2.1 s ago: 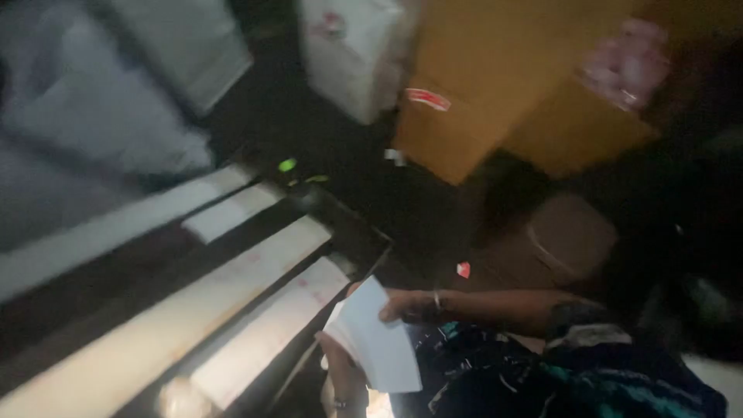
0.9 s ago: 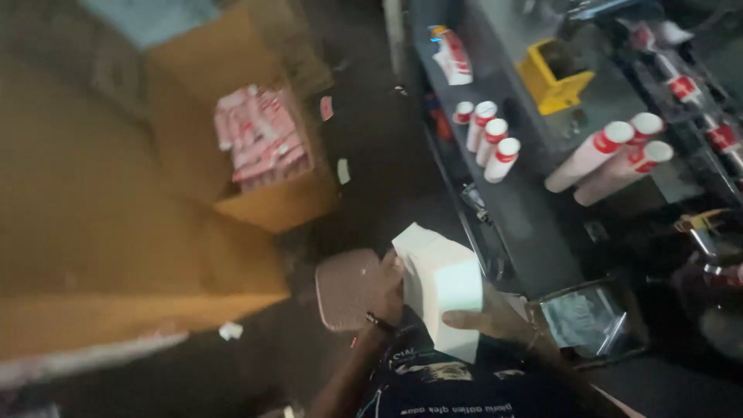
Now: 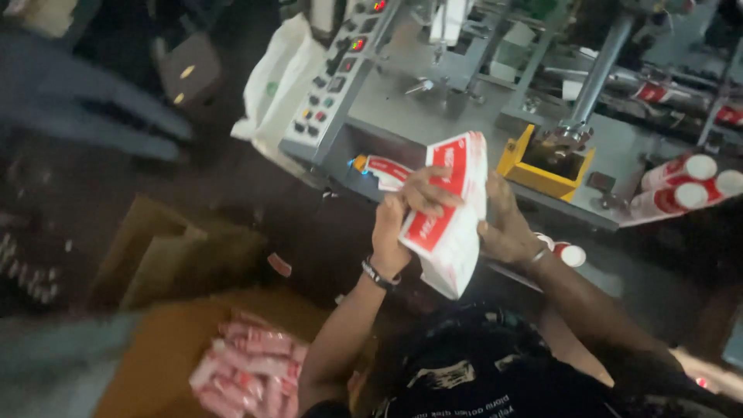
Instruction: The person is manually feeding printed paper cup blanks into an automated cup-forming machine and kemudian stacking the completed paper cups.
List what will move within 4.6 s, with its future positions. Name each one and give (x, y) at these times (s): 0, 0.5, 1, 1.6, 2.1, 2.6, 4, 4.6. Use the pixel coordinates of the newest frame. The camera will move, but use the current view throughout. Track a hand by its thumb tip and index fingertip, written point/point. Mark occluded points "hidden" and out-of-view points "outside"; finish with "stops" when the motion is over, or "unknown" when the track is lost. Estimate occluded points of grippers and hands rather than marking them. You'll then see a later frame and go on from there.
thick stack of red and white cup blanks: (449, 212) (442, 121) (449, 115) (461, 99) (474, 102) (468, 81) (500, 98) (491, 107)
left hand: (388, 199)/(435, 218) (409, 83)/(426, 106) (426, 106)/(428, 103) (445, 120)/(453, 109) (449, 146)/(475, 101) (428, 113)/(446, 88) (466, 123)/(474, 119) (462, 142)/(467, 132)
right hand: (473, 232)/(483, 198) (466, 141)/(473, 120) (474, 134)/(485, 99) (449, 164)/(485, 154) (468, 169)/(499, 157) (441, 101)/(463, 77) (473, 98)/(495, 89) (460, 104)/(492, 81)

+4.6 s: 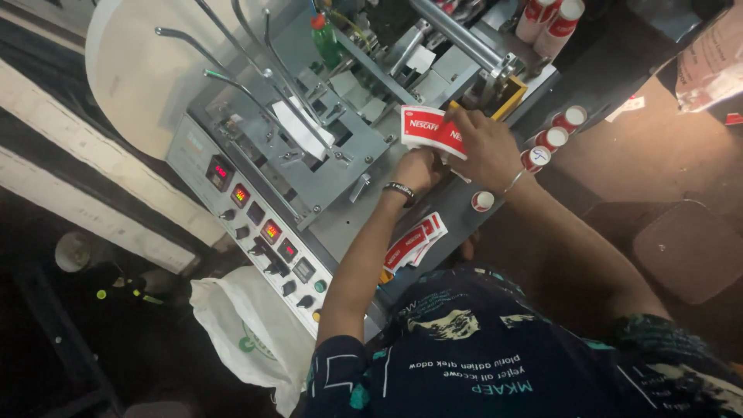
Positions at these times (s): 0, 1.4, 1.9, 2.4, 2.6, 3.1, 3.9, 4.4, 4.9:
thick stack of red and white cup blanks: (439, 131) (439, 131) (432, 145) (431, 132) (430, 133) (427, 134) (418, 139) (426, 124) (419, 132)
thin bunch of red and white cup blanks: hidden hidden (388, 215) (406, 210) (406, 209) (432, 194) (415, 188) (409, 169) (420, 193)
left hand: (447, 170)/(435, 162) (430, 178)/(424, 160) (392, 185)/(378, 175) (410, 187)/(397, 178) (409, 189)/(396, 180) (434, 170)/(428, 159) (420, 161)/(415, 145) (420, 147)/(412, 134) (430, 171)/(426, 159)
right hand: (446, 156)/(449, 118) (456, 148)/(461, 123) (424, 202)/(430, 172) (445, 157)/(458, 128) (446, 152)/(464, 125) (448, 156)/(459, 127) (430, 168)/(440, 132) (431, 157)/(446, 123) (428, 163)/(448, 130)

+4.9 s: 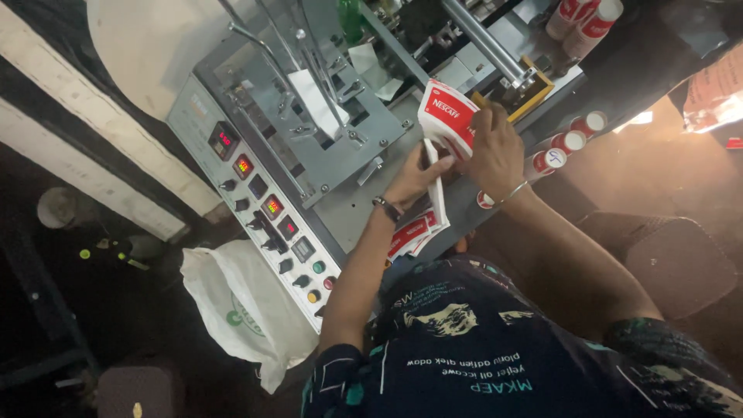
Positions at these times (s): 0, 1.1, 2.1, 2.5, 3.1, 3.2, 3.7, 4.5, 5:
thick stack of red and white cup blanks: (450, 117) (449, 121) (448, 127) (453, 118) (461, 133) stops
thin bunch of red and white cup blanks: (435, 182) (430, 180) (428, 182) (433, 174) (438, 181) (438, 181) (412, 203) (364, 224) (360, 228)
small stack of red and white cup blanks: hidden hidden hidden hidden (457, 113) (460, 112) (380, 140) (340, 155) (340, 155)
left hand: (449, 161)/(445, 147) (452, 167)/(445, 137) (444, 165)/(435, 147) (452, 151)/(442, 127) (457, 167)/(451, 142) (459, 167)/(453, 143) (418, 186)/(406, 174) (370, 208)/(356, 205) (366, 210)/(369, 215)
right hand: (450, 152)/(476, 119) (467, 150)/(475, 123) (460, 157)/(471, 129) (462, 146)/(479, 112) (462, 144)/(483, 113) (465, 142)/(486, 110) (402, 156)/(411, 122) (395, 259)/(389, 238) (391, 230)/(399, 227)

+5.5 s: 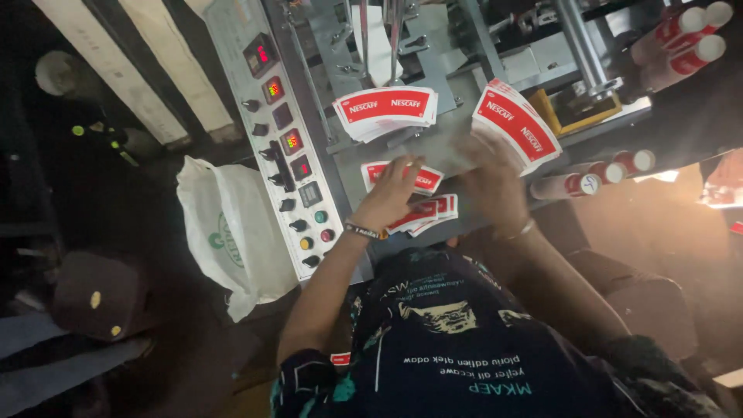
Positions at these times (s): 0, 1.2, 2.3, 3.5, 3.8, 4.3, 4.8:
thin bunch of red and white cup blanks: (403, 178) (376, 195) stops
small bunch of red and white cup blanks: hidden (415, 181) (390, 199) (372, 188) (374, 192) (384, 190) (351, 187)
left hand: (424, 212)/(421, 160) (438, 184)/(425, 162) (371, 196)/(365, 184) (370, 166)/(333, 137) (386, 179)/(355, 147) (406, 195)/(386, 164) (354, 182)/(347, 174)
right hand: (462, 180)/(456, 153) (434, 209)/(430, 205) (411, 223)/(406, 205) (409, 241)/(403, 206) (396, 247)/(399, 226) (414, 224)/(419, 221) (404, 221)/(402, 197)

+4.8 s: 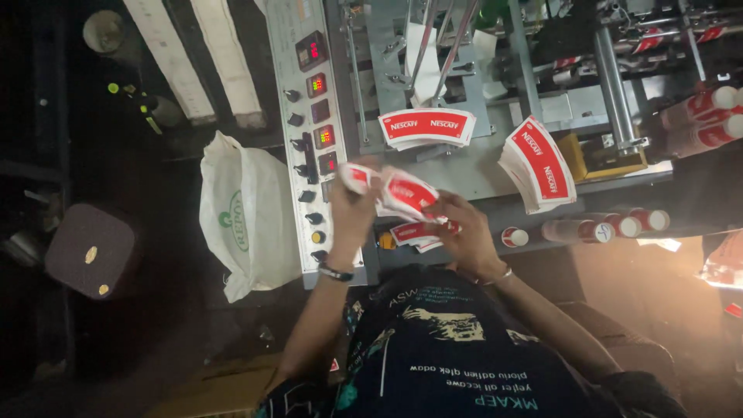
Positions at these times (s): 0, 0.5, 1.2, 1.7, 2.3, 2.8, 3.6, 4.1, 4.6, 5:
small stack of red and white cup blanks: (427, 128) (427, 128) (421, 129) (429, 129) (429, 129) (429, 129) (429, 129) (426, 128) (394, 172) (418, 188)
small bunch of red and white cup blanks: (383, 188) (398, 213) hidden hidden hidden hidden hidden hidden hidden hidden
small bunch of red and white cup blanks: hidden hidden hidden (399, 175) (419, 186) (339, 183) (397, 189) hidden hidden hidden
left hand: (388, 183)/(382, 175) (408, 192)/(406, 194) (422, 215)/(413, 205) (429, 190)/(385, 137) (444, 192)/(429, 163) (358, 176)/(340, 158) (397, 204)/(371, 165) (415, 215)/(399, 197) (422, 169)/(359, 128) (426, 185)/(391, 144)
right hand: (426, 230)/(429, 207) (418, 239)/(424, 231) (442, 146)/(444, 125) (419, 221)/(423, 203) (434, 229)/(449, 221) (434, 214)/(428, 197) (429, 208)/(420, 191) (458, 144)/(457, 123) (426, 211)/(428, 194) (424, 232)/(434, 209)

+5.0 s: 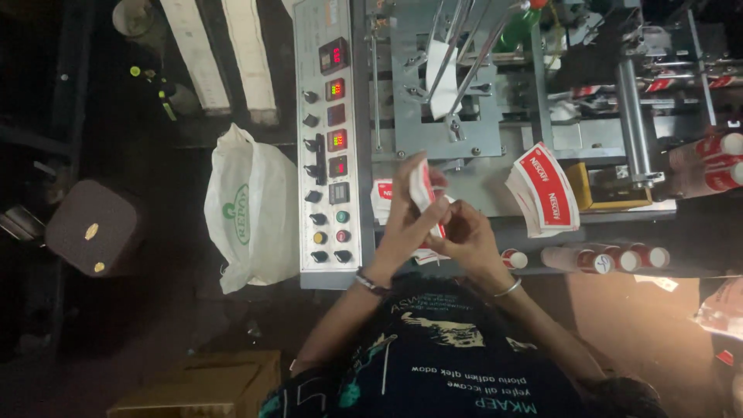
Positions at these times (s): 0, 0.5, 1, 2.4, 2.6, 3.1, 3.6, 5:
thick stack of red and white cup blanks: (543, 190) (543, 190) (543, 190) (543, 190) (543, 190) (542, 189) (548, 191) (558, 193)
small stack of red and white cup blanks: (427, 197) (409, 202) (405, 203) (419, 194) (425, 200) stops
left hand: (435, 196)/(406, 152) (421, 193)/(389, 156) (425, 200)/(404, 170) (415, 184)/(404, 166) (437, 228)/(433, 164) (392, 212)/(422, 183) (394, 220)/(427, 175) (472, 208)/(458, 175)
right hand: (428, 242)/(439, 220) (425, 253)/(428, 227) (414, 252)/(433, 247) (433, 229)/(439, 219) (438, 217)/(433, 199) (537, 215)/(554, 198) (551, 212)/(573, 199) (441, 264)/(458, 257)

